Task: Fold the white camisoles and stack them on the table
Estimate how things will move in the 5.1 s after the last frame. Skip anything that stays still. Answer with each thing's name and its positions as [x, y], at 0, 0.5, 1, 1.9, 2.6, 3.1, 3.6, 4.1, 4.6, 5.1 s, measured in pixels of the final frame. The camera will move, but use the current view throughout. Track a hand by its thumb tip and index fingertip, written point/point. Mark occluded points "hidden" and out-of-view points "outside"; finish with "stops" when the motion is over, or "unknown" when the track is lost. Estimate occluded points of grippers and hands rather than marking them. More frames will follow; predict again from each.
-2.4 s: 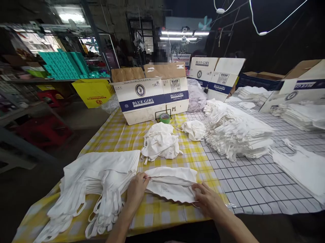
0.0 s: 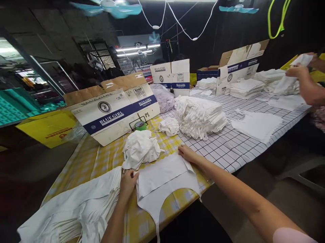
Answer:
white camisole: [164, 181] [158, 180] [158, 180] [160, 178] [157, 174] [159, 170] [159, 170] [159, 173] [155, 174] [153, 171]
left hand: [138, 173]/[137, 175] [136, 191]/[133, 178] [135, 202]/[136, 191] [138, 178]/[137, 177] [141, 173]/[140, 166] [145, 188]/[141, 176] [184, 169]/[183, 155] [194, 172]/[192, 159] [193, 171]/[192, 159] [191, 169]/[191, 161]
right hand: [180, 152]/[179, 152] [186, 174]/[180, 164] [192, 169]/[187, 169] [182, 151]/[184, 153] [179, 149]/[178, 144] [192, 160]/[189, 153] [201, 197]/[201, 192] [243, 209]/[233, 202] [262, 200]/[254, 183] [232, 156]/[230, 165]

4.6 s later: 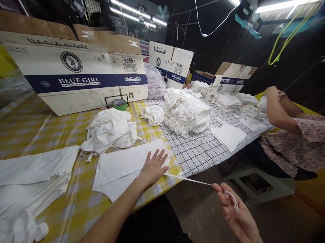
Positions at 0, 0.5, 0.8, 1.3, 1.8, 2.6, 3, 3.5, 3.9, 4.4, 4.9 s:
white camisole: [128, 169] [126, 164] [124, 164] [123, 165] [121, 166] [122, 165] [123, 166] [124, 166] [124, 168] [123, 167] [131, 165]
left hand: [167, 167]/[169, 155] [166, 165]/[168, 156] [176, 162]/[179, 164] [165, 172]/[163, 179] [152, 166]/[152, 161] [150, 161]/[153, 163] [149, 161]/[152, 164] [149, 161]/[151, 165] [150, 162]/[151, 165] [152, 166]/[153, 164] [145, 174]/[149, 161]
right hand: [228, 204]/[222, 187] [215, 159]/[209, 167] [186, 166]/[184, 176] [168, 178]/[165, 172] [160, 163]/[158, 166] [156, 159]/[154, 162] [157, 158]/[154, 161] [153, 159]/[153, 161] [152, 159]/[152, 161] [155, 159]/[157, 161] [185, 187]/[179, 185]

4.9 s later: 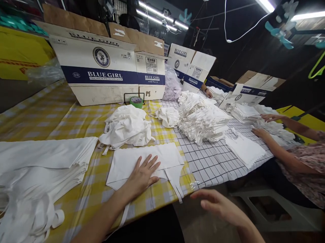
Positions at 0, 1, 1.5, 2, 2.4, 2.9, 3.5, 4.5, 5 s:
white camisole: [146, 162] [146, 162] [144, 176] [144, 179] [142, 168] [149, 163] [141, 167] [143, 167] [148, 166]
left hand: [158, 176]/[162, 162] [106, 228]/[124, 203] [102, 227]/[118, 199] [125, 228]/[140, 206] [144, 207]/[150, 207] [136, 193]/[142, 200] [139, 204]/[141, 216] [129, 184]/[134, 179] [132, 175]/[135, 175]
right hand: [203, 199]/[196, 195] outside/[133, 234] outside outside [159, 169]/[149, 181] [140, 190]/[129, 177] [154, 161]/[152, 162] [145, 172]/[145, 172] [140, 176]/[136, 177]

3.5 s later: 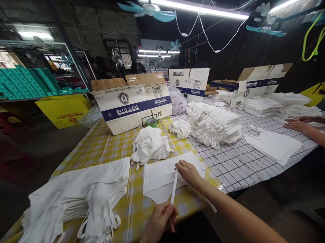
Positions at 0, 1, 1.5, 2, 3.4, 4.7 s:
left hand: [174, 203]/[178, 215] [162, 190]/[165, 185] [163, 182]/[165, 182] [163, 181]/[165, 182] [162, 184]/[164, 185] [145, 172]/[146, 171]
right hand: [178, 168]/[176, 170] [172, 175]/[172, 176] [169, 182]/[167, 183] [169, 179]/[166, 182] [167, 180]/[163, 184] [191, 208]/[186, 200]

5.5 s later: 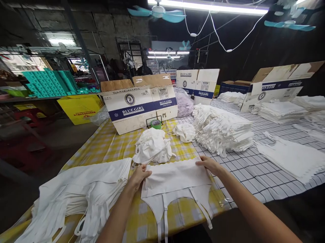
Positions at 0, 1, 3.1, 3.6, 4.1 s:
white camisole: [176, 181] [176, 202] [181, 184] [172, 187] [172, 186]
left hand: [152, 171]/[151, 169] [141, 237]/[150, 220] [149, 180]/[152, 183] [146, 177]/[140, 179] [148, 176]/[146, 172]
right hand: [196, 163]/[196, 163] [225, 211]/[216, 209] [193, 164]/[198, 171] [193, 163]/[198, 170] [195, 162]/[200, 167]

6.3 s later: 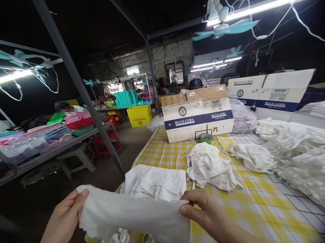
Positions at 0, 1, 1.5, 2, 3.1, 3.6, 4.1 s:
white camisole: [133, 216] [158, 178] [155, 180] stops
white camisole: hidden hidden [213, 165] [222, 168] hidden hidden hidden
crumpled heap of white camisoles: [211, 167] [211, 167] [211, 167] [211, 167] [211, 167] [207, 165] [207, 158]
left hand: [93, 187]/[96, 184] [147, 163]/[148, 157] unknown
right hand: [181, 206]/[185, 214] [180, 176]/[176, 170] [222, 172]/[216, 168] [223, 154]/[222, 156] unknown

